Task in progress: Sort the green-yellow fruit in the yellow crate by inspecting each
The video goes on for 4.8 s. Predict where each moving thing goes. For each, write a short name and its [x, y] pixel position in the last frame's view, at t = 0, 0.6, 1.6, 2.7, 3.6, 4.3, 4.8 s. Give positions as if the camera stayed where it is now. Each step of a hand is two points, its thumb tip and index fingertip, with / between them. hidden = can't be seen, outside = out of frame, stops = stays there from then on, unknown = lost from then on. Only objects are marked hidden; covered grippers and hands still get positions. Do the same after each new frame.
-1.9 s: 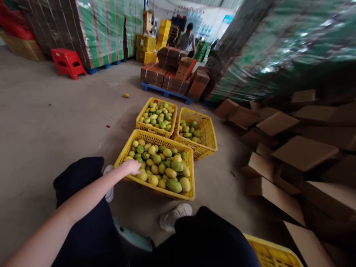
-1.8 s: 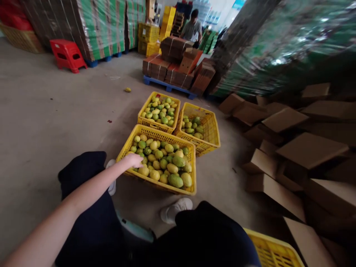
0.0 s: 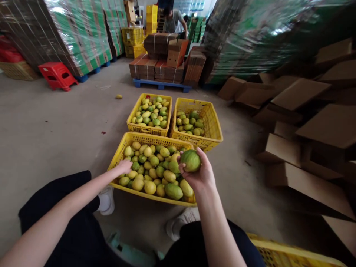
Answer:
large dark green and yellow fruit: [190, 160] [184, 156] [158, 148] [163, 146] [161, 140] [164, 139] [163, 143]
right hand: [194, 145]/[188, 151] [188, 141]/[184, 145] [152, 152]/[161, 139] [159, 140]/[159, 140] [154, 145]/[157, 147] [161, 144]/[160, 143] [151, 153]/[165, 135]

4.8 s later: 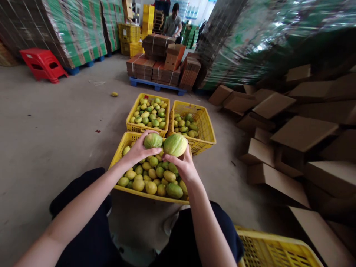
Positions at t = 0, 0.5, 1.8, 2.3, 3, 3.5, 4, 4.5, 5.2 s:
large dark green and yellow fruit: [175, 145] [174, 147] [179, 144] [178, 144] [179, 144] [176, 142] [176, 146] [173, 148] [173, 153]
bumpy light green fruit: [153, 142] [153, 143] [156, 141] [158, 144] [157, 137] [155, 135] [157, 139] stops
left hand: [163, 150]/[158, 136] [164, 156]/[158, 137] [163, 148]/[156, 129] [164, 154]/[163, 138] [152, 140]/[150, 130] [148, 132]/[150, 127] [157, 141]/[154, 133] [151, 135]/[152, 137] [155, 139]/[158, 139]
right hand: [164, 155]/[175, 138] [162, 158]/[174, 137] [170, 149]/[184, 137] [170, 151]/[184, 137] [173, 153]/[190, 144] [179, 150]/[186, 143] [173, 150]/[176, 142] [179, 147]/[178, 147] [176, 146]/[169, 146]

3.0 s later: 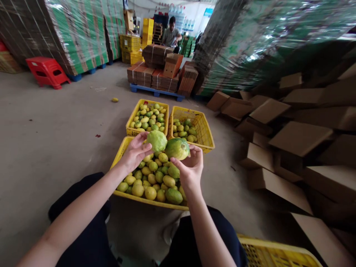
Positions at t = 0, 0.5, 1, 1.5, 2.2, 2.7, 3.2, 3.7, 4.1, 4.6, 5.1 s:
large dark green and yellow fruit: [177, 148] [174, 146] [174, 150] [171, 152] [171, 157] [182, 157] [178, 153] [177, 162] [176, 162] [169, 147] [172, 146]
bumpy light green fruit: [156, 141] [154, 139] [157, 143] [154, 145] [155, 146] [149, 144] [154, 150] [151, 152] [149, 153] [150, 144] [151, 142]
left hand: [152, 144]/[150, 134] [147, 136]/[149, 131] [156, 145]/[154, 138] [150, 140]/[151, 141] [154, 144]/[157, 143] [148, 132]/[159, 138] [150, 138]/[153, 136] [148, 133]/[152, 138] [148, 135]/[153, 135] [143, 139]/[149, 134] [141, 133]/[151, 129]
right hand: [171, 157]/[188, 148] [177, 153]/[184, 147] [172, 154]/[175, 146] [178, 151]/[176, 151] [174, 150]/[167, 150] [190, 145]/[178, 146] [188, 143]/[183, 140] [187, 145]/[180, 154] [187, 145]/[180, 155] [175, 144]/[170, 139] [181, 143]/[173, 137]

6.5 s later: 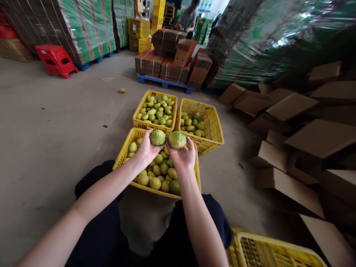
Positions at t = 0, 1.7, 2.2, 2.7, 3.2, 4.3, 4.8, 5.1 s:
large dark green and yellow fruit: [177, 139] [191, 161] [181, 163] [179, 165] [179, 165] [179, 165] [179, 165] hidden
round yellow fruit: [143, 179] [143, 179] [143, 179] [143, 178] [154, 163] [210, 163] [204, 158] [192, 157]
smooth light green fruit: hidden hidden hidden hidden hidden hidden [147, 156] [160, 142]
left hand: [154, 129]/[156, 127] [141, 162]/[137, 171] [141, 180]/[138, 185] [144, 183]/[142, 175] [158, 172]/[157, 161] [141, 178]/[138, 172] [146, 165]/[145, 154] [161, 150]/[161, 138]
right hand: [186, 134]/[182, 133] [201, 151]/[192, 149] [179, 155]/[180, 155] [196, 168]/[196, 167] [184, 161]/[187, 164] [219, 159]/[207, 151] [216, 152]/[205, 149] [203, 149]/[191, 150]

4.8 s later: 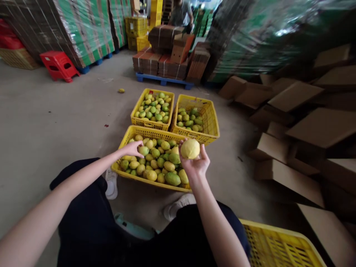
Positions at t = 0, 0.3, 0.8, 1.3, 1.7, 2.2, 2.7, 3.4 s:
round yellow fruit: [190, 149] [180, 149] [183, 138] [173, 139] [170, 142] [172, 143] [172, 138] [164, 147]
smooth light green fruit: [144, 151] [150, 136] [150, 135] [155, 137] [149, 135] [151, 135] [154, 137] [152, 140]
left hand: [142, 159]/[142, 149] [149, 142]/[152, 132] [157, 144]/[155, 128] [161, 147]/[160, 130] [147, 122]/[156, 134] [147, 122]/[156, 134] [159, 145]/[155, 128] [151, 130]/[158, 139]
right hand: [201, 143]/[193, 141] [189, 141]/[180, 142] [171, 141]/[187, 130] [162, 144]/[177, 129] [178, 132]/[167, 138] [180, 133]/[169, 138] [163, 143]/[181, 131] [169, 138]/[160, 144]

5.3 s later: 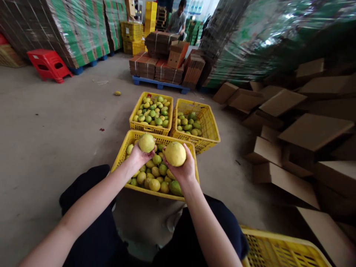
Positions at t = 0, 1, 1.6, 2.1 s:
round yellow fruit: [175, 154] [178, 155] [177, 149] [185, 150]
smooth light green fruit: [146, 143] [152, 152] [151, 142] [153, 146]
left hand: [146, 140]/[152, 137] [150, 132]/[157, 142] [146, 134]/[154, 134] [150, 137]/[159, 140]
right hand: [182, 142]/[176, 144] [185, 145]/[176, 144] [185, 145]/[173, 143] [192, 147]/[183, 138]

